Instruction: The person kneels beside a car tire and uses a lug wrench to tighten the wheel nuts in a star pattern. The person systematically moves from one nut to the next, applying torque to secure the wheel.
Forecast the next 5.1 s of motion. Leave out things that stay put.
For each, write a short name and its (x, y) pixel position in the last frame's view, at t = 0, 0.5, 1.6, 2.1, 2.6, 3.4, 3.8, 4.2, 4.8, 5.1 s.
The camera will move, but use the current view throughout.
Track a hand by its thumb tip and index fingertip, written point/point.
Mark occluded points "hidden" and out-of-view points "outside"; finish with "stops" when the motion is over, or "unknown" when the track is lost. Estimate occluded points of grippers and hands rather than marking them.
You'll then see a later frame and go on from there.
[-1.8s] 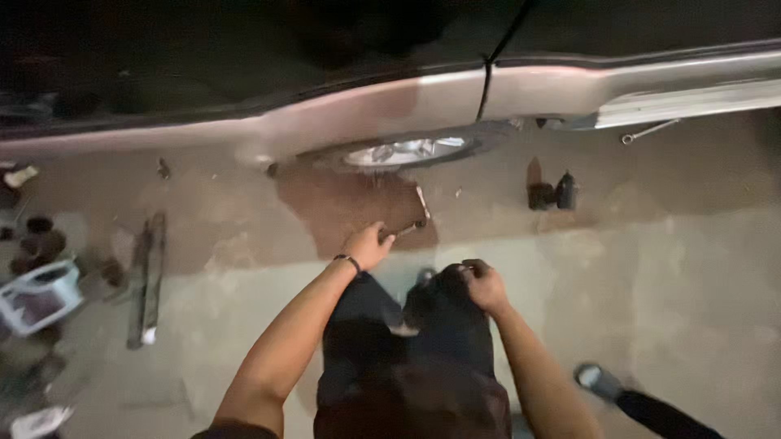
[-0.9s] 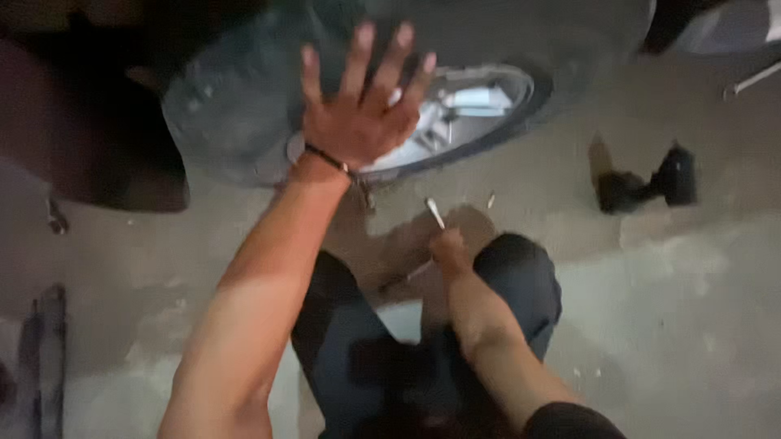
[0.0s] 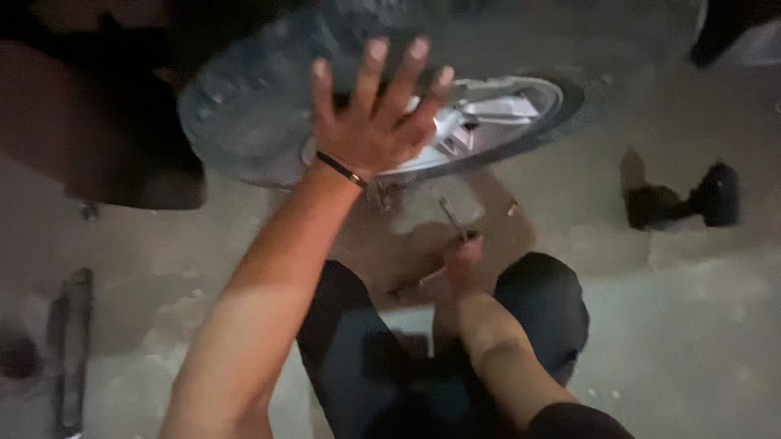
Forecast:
ratchet wrench with dark grip: (420, 282) (420, 282) (420, 282) (420, 282) (262, 251) (300, 245) (292, 224) (279, 208) (304, 206) (330, 186)
chrome socket with extension bar: (454, 219) (305, 221) (281, 191) (286, 172) (290, 165) (291, 167) (294, 167) (301, 174) stops
left hand: (465, 92)/(472, 34) (274, 219)/(243, 205) (295, 190)/(294, 194) (309, 172)/(311, 179) (313, 165)/(315, 177) (318, 167)/(318, 176) (322, 166)/(321, 174) (319, 168)/(312, 180) stops
right hand: (471, 207)/(479, 206) (335, 232)/(344, 229) (300, 198)/(292, 202) (282, 270)/(282, 275) (247, 290)/(246, 296) (321, 237)/(333, 229) (339, 212)/(331, 217) (307, 207)/(332, 202) (315, 213)/(323, 205) (319, 212)/(324, 200)

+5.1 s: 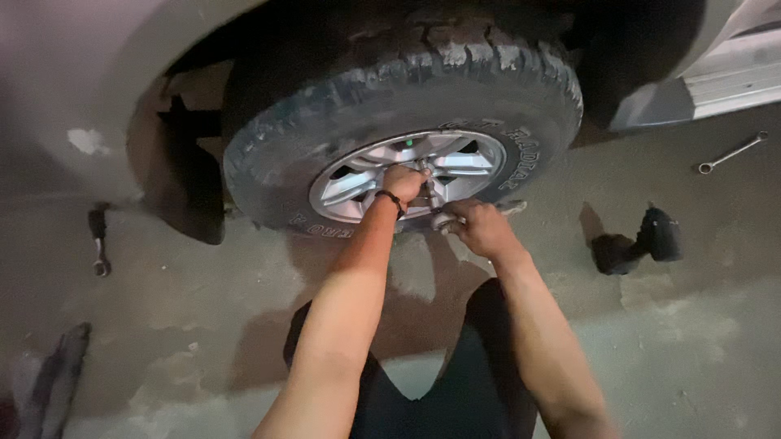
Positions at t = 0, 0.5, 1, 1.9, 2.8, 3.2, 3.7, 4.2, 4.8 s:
ratchet wrench with dark grip: (483, 215) (421, 239) (412, 221) (399, 227) (406, 229) (411, 198) (407, 227) (425, 225) (413, 242)
left hand: (433, 173)/(423, 181) (435, 176)/(421, 185) (423, 225)/(396, 220) (396, 228)/(391, 228) (401, 233)/(399, 227) (432, 203)/(426, 206) (419, 198)/(406, 188) (439, 185)/(423, 199) (434, 186)/(423, 192)
right hand: (440, 229)/(445, 214) (433, 221)/(439, 216) (446, 213)/(429, 212) (422, 231)/(444, 207) (423, 231)/(436, 209) (432, 216)/(444, 204) (414, 206)/(423, 209) (422, 233)/(443, 207) (414, 227)/(429, 218)

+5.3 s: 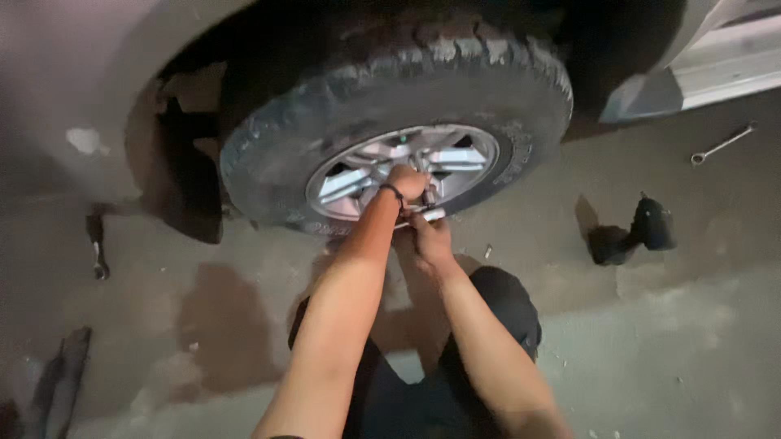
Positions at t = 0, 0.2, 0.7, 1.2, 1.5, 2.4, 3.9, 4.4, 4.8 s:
ratchet wrench with dark grip: (400, 226) (412, 239) (409, 235) (405, 223) (405, 226) (401, 222) (402, 224) (416, 233) (445, 219)
right hand: (406, 213)/(413, 219) (413, 219)/(427, 210) (426, 219)/(430, 208) (430, 212)/(431, 204) (408, 211)/(422, 207) (408, 202)/(410, 209) (410, 203)/(428, 202) (410, 210)/(426, 206) (420, 224)/(438, 209)

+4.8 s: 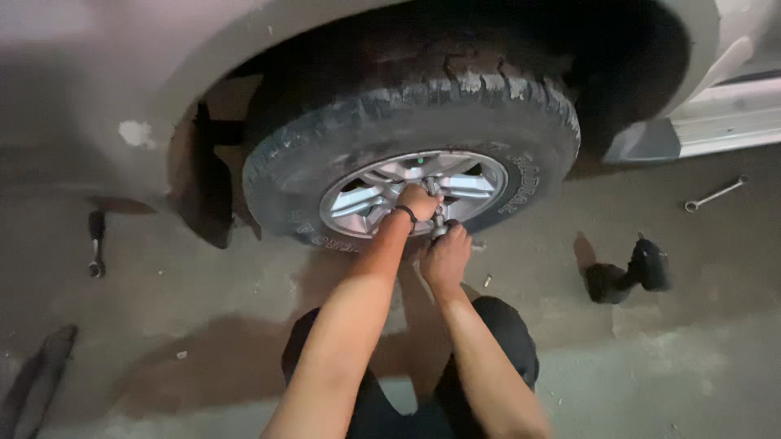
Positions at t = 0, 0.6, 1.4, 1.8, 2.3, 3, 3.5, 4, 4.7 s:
ratchet wrench with dark grip: (454, 240) (452, 239) (405, 238) (409, 240) (413, 243) (412, 236) (413, 237) (411, 238) (420, 252)
right hand: (428, 243)/(448, 230) (424, 233)/(448, 224) (426, 225)/(426, 225) (420, 223)/(420, 221) (424, 232)/(431, 226) (423, 222)/(434, 225) (425, 227)/(435, 229) (428, 227)/(427, 234) (415, 232)/(426, 228)

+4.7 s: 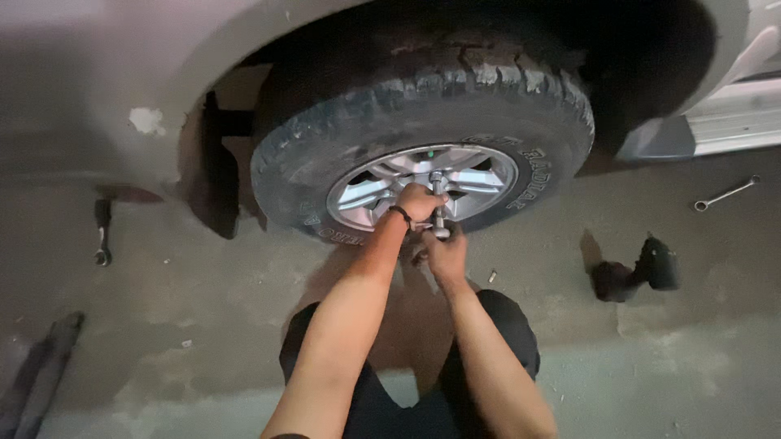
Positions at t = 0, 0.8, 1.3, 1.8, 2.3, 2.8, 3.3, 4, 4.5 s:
ratchet wrench with dark grip: (426, 249) (430, 253) (442, 269) (451, 274) (405, 266) (373, 218) (396, 247) (394, 251) (388, 239)
chrome socket with extension bar: (438, 205) (456, 253) (463, 249) (450, 238) (417, 220) (402, 189) (409, 207) stops
metal lug nut: hidden (454, 231) (440, 268) (430, 295) (423, 317) stops
left hand: (447, 198)/(435, 208) (458, 238)/(462, 227) (417, 244)/(409, 245) (424, 271)/(419, 285) (417, 199)/(412, 209) (422, 222)/(410, 224) (410, 181)/(402, 201) (413, 187)/(405, 195) (415, 185)/(404, 195)
right hand: (421, 229)/(432, 225) (440, 293)/(450, 272) (452, 298)/(459, 276) (458, 289)/(459, 273) (421, 245)/(428, 248) (416, 209)/(403, 214) (399, 236)/(420, 218) (397, 235)/(416, 228) (395, 227)/(401, 230)

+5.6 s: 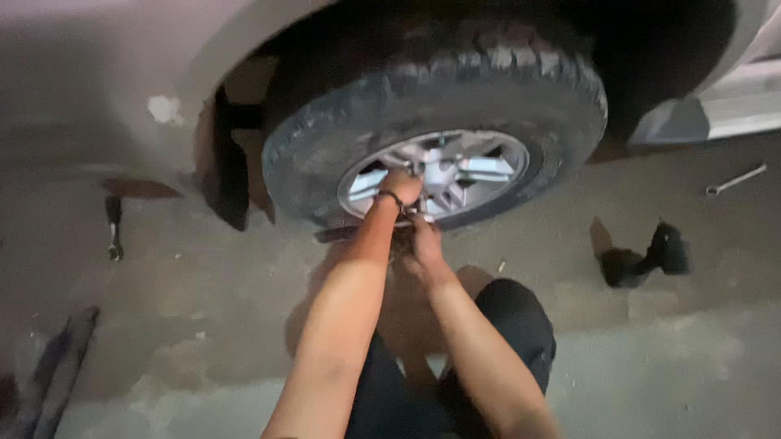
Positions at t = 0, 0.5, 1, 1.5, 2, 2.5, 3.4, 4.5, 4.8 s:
ratchet wrench with dark grip: (371, 228) (370, 219) (373, 224) (399, 223) (414, 231) (438, 226) (390, 227) (373, 226) (442, 228)
right hand: (405, 208)/(406, 214) (410, 210)/(400, 211) (408, 215)/(400, 222) (409, 219)/(418, 218) (413, 225)/(430, 214) (413, 230)/(429, 214) (406, 209)/(408, 215) (405, 210)/(405, 214) (416, 232)/(436, 211)

